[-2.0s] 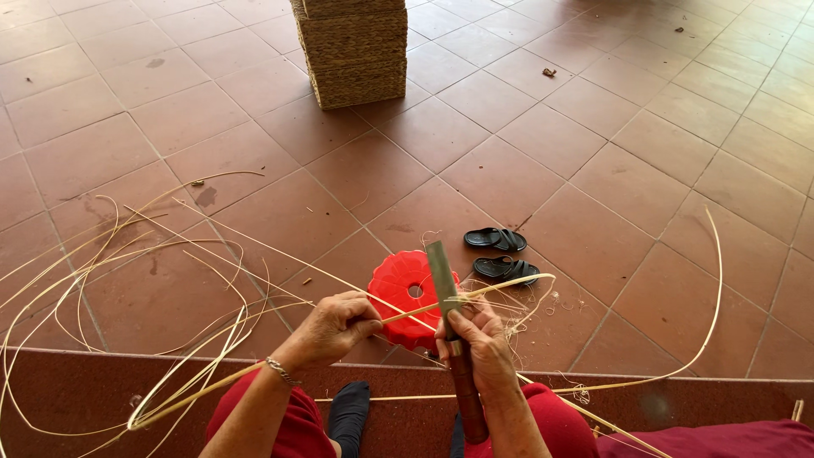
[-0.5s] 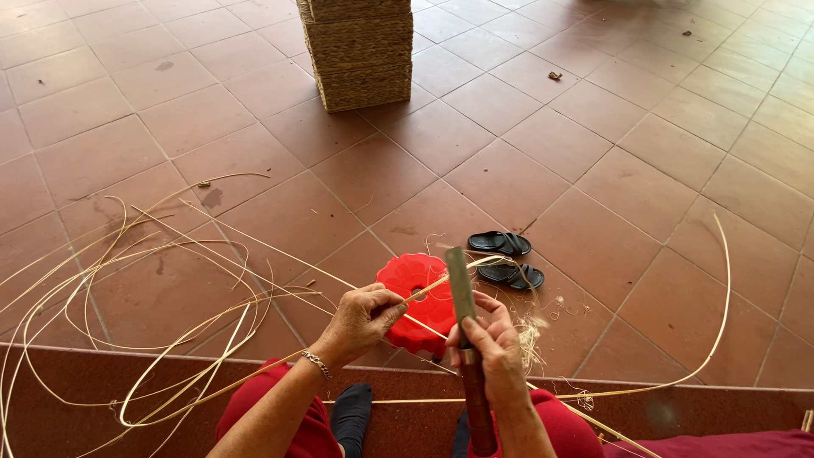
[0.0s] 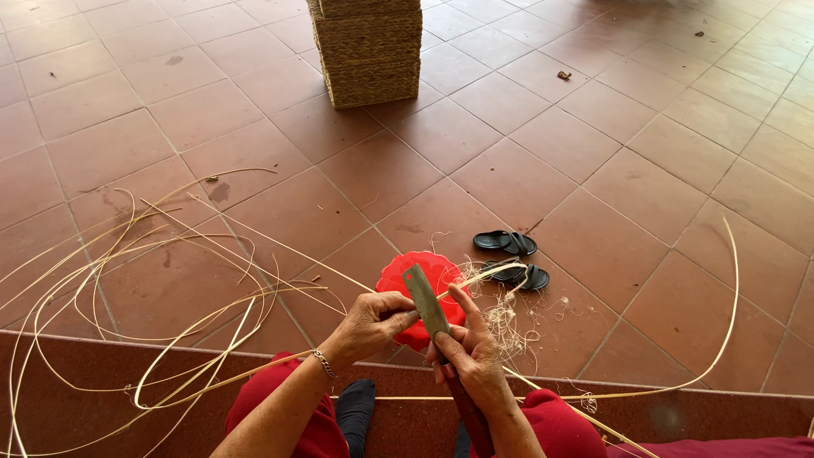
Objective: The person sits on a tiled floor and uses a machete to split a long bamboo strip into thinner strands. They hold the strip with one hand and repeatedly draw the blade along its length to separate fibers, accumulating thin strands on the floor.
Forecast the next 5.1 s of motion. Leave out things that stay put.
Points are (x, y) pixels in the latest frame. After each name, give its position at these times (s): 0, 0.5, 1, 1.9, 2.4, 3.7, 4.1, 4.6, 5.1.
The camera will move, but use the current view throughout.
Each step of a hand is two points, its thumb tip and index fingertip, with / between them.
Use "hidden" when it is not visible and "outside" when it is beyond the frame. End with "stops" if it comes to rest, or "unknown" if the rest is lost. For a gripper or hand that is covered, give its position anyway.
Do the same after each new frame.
machete with a wooden handle: (446, 358) (502, 340) (461, 351) (495, 340) (506, 348) (459, 359) (455, 362) (502, 338) (636, 346)
long bamboo strip: (410, 312) (410, 303) (411, 310) (406, 307) (407, 304) (412, 315) (413, 312) (415, 317) (335, 287)
left hand: (415, 315)/(422, 311) (410, 310)/(414, 302) (407, 321)/(417, 303) (402, 310)/(405, 303) (404, 310)/(408, 304) (410, 314)/(413, 330) (414, 310)/(418, 323) (418, 319)/(421, 326) (334, 294)/(342, 295)
right hand: (440, 335)/(454, 287) (512, 309)/(512, 275) (463, 321)/(482, 283) (498, 315)/(502, 280) (515, 314)/(499, 281) (460, 347)/(438, 304) (452, 344)/(444, 300) (500, 314)/(508, 280) (653, 326)/(690, 303)

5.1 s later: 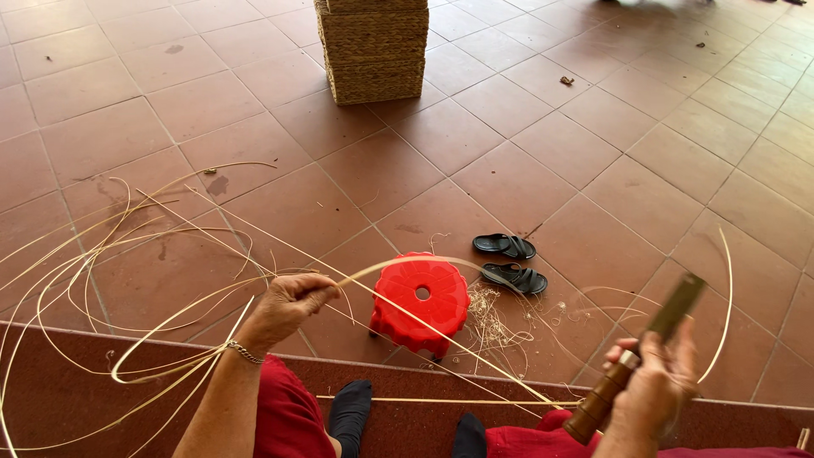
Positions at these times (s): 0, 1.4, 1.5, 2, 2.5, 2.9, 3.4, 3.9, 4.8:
machete with a wooden handle: (635, 355) (469, 355) (485, 353) (487, 358) (466, 360) (503, 356) (459, 363) (503, 357) (493, 367)
long bamboo strip: (334, 286) (389, 330) (377, 328) (380, 325) (404, 331) (381, 328) (411, 333) (394, 330) (408, 315)
left hand: (334, 294)/(342, 294) (387, 338)/(390, 337) (374, 336)/(377, 333) (373, 331)/(385, 313) (401, 337)/(402, 338) (376, 334)/(380, 334) (408, 340)/(412, 337) (387, 336)/(391, 331) (404, 320)/(409, 316)
right hand: (652, 335)/(690, 314) (470, 329)/(468, 317) (485, 326)/(484, 313) (485, 329)/(486, 318) (470, 334)/(470, 321) (503, 327)/(502, 318) (458, 339)/(456, 328) (508, 329)/(509, 322) (495, 339)/(486, 304)

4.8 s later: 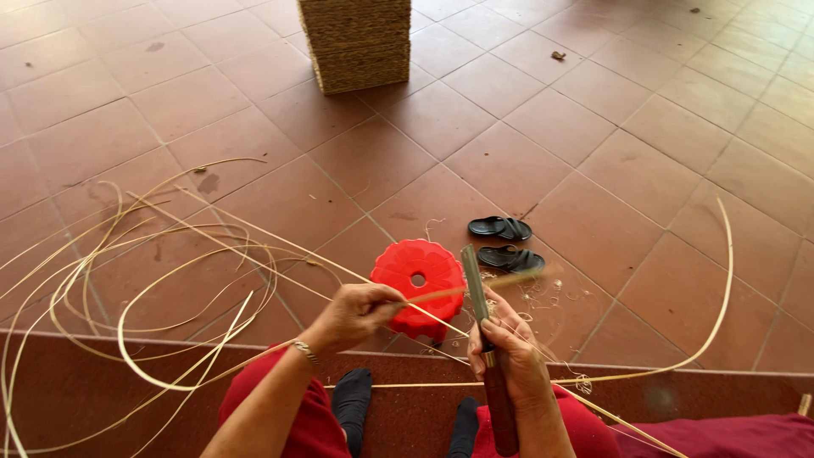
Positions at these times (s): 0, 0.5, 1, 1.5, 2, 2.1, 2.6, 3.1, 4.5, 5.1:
machete with a wooden handle: (488, 349) (564, 352) (590, 331) (614, 313) (528, 343) (499, 338) (523, 309) (481, 313) (450, 322) (459, 325)
long bamboo strip: (402, 303) (444, 324) (335, 289) (282, 226) (414, 219) (421, 231) (443, 252) (418, 268) (422, 295) (396, 308)
left hand: (398, 308)/(403, 303) (444, 336)/(439, 334) (311, 283)/(318, 277) (269, 178)/(259, 153) (411, 224)/(413, 218) (421, 240)/(421, 235) (350, 242)/(348, 238) (397, 272)/(397, 268) (418, 302)/(418, 298) (390, 314)/(392, 314)
right hand: (489, 321)/(479, 287) (590, 289)/(567, 273) (615, 258)/(599, 240) (620, 301)/(658, 281) (527, 300)/(508, 274) (499, 304)/(475, 276) (537, 276)/(521, 251) (483, 283)/(474, 274) (450, 293)/(444, 284) (458, 296)/(453, 290)

